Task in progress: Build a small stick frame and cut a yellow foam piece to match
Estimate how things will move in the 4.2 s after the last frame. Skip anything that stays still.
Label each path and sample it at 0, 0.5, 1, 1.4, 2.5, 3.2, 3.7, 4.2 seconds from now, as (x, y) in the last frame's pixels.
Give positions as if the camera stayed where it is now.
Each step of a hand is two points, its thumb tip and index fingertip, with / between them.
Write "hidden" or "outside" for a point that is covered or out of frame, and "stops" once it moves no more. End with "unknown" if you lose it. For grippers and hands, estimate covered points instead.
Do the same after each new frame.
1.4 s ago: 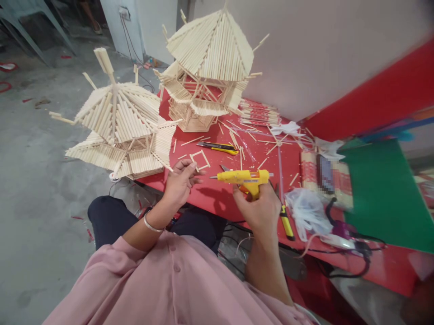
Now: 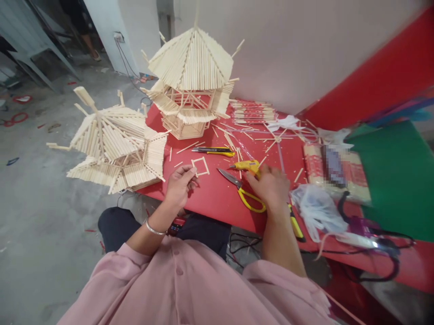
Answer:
yellow hot glue gun: (250, 168) (257, 176) stops
small rectangular stick frame: (200, 167) (204, 170) (209, 169) (206, 166) (209, 167) (208, 171) (206, 177) (200, 180)
left hand: (220, 170)/(214, 172) (224, 171)/(218, 173) (213, 160)/(218, 170) (206, 162)/(214, 171) (215, 171)/(221, 160) (221, 177)/(224, 158) (220, 176)/(227, 166) (219, 175)/(223, 162)
right hand: (271, 174)/(279, 171) (233, 176)/(230, 180) (234, 172)/(234, 179) (231, 168)/(231, 176) (229, 163)/(227, 170) (225, 167)/(224, 173) (228, 174)/(229, 184) (237, 180)/(226, 186)

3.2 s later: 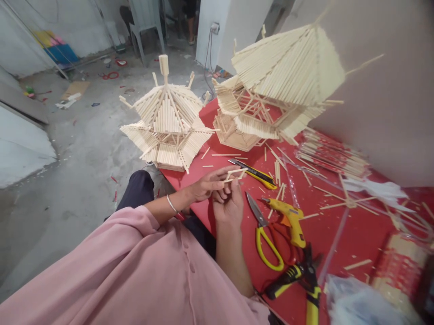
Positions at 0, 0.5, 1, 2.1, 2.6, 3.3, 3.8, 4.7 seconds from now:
small rectangular stick frame: (235, 175) (230, 179) (223, 179) (220, 194) (219, 207) (171, 238) (179, 232) (159, 232)
left hand: (246, 188)/(258, 172) (245, 186)/(257, 181) (245, 185)/(255, 175) (237, 204)/(257, 185) (234, 208)/(260, 193) (189, 241)/(231, 224) (204, 217)/(235, 233) (182, 227)/(215, 232)
right hand: (256, 180)/(250, 186) (255, 190)/(250, 199) (261, 200)/(246, 199) (254, 239)/(248, 215) (243, 245)/(251, 227) (191, 259)/(211, 263) (198, 251)/(210, 243) (200, 287)/(192, 265)

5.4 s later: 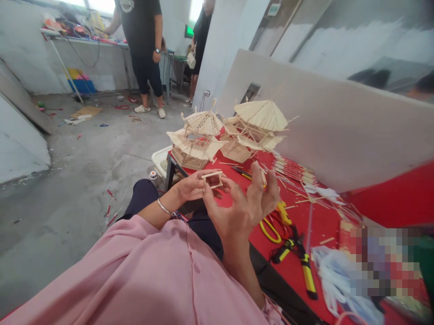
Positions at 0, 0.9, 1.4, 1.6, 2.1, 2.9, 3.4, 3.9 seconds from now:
small rectangular stick frame: (214, 180) (214, 181) (213, 181) (213, 181) (215, 184) (220, 185) stops
left hand: (227, 186)/(239, 177) (226, 189)/(242, 180) (225, 188)/(243, 181) (227, 188)/(245, 182) (228, 190)/(246, 184) (233, 185)/(251, 192) (234, 182)/(254, 192) (237, 182)/(252, 195)
right hand: (231, 186)/(244, 183) (241, 188)/(243, 190) (241, 190)/(242, 192) (243, 196)/(248, 197) (244, 195)/(246, 198) (238, 198)/(266, 189) (235, 201)/(265, 184) (235, 196)/(253, 176)

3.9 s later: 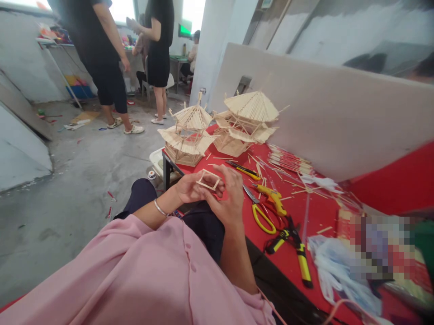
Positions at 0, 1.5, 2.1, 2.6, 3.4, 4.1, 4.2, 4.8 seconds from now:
small rectangular stick frame: (209, 181) (214, 172) (216, 178) (218, 178) (219, 175) (221, 175) (223, 175) (226, 169)
left hand: (225, 174)/(241, 187) (228, 174)/(226, 174) (231, 177)/(229, 179) (233, 177)/(230, 179) (235, 176)/(233, 179) (236, 178)/(234, 180) (235, 178)/(236, 178) (232, 178)/(237, 175)
right hand: (224, 189)/(239, 167) (255, 186)/(254, 178) (245, 184)/(241, 187) (266, 186)/(243, 186) (239, 187)/(236, 185) (238, 185)/(237, 187) (241, 184)/(239, 186) (246, 179)/(242, 183)

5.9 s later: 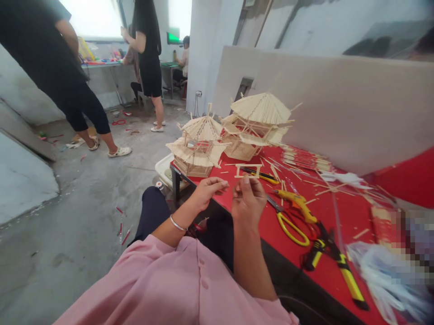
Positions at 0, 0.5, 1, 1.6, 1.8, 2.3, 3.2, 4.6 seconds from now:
small rectangular stick frame: (248, 171) (247, 181) (242, 181) (237, 180) stops
left hand: (252, 185)/(248, 188) (266, 190)/(260, 189) (256, 186)/(252, 182) (257, 182)/(253, 181) (256, 181)/(252, 181) stops
right hand: (266, 179)/(266, 183) (266, 184)/(265, 189) (263, 185)/(260, 188) (258, 185)/(255, 185) (257, 184)/(253, 184) (258, 185)/(252, 186) stops

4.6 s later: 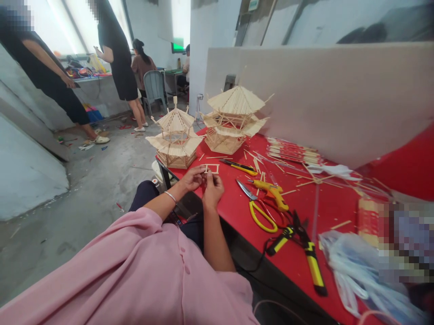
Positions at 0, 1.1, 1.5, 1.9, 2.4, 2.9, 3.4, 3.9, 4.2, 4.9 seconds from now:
small rectangular stick frame: (212, 169) (211, 168) (211, 170) (211, 171) (212, 171) (212, 171) (213, 173) (214, 172) (212, 171) (227, 165)
right hand: (231, 174)/(228, 177) (230, 175)/(228, 177) (230, 175)/(228, 177) (231, 174)/(228, 177) (231, 175)/(229, 177) (232, 175)/(229, 177) (232, 174)/(230, 178) (233, 174)/(231, 178) (231, 174)/(229, 177) (246, 169)/(242, 176)

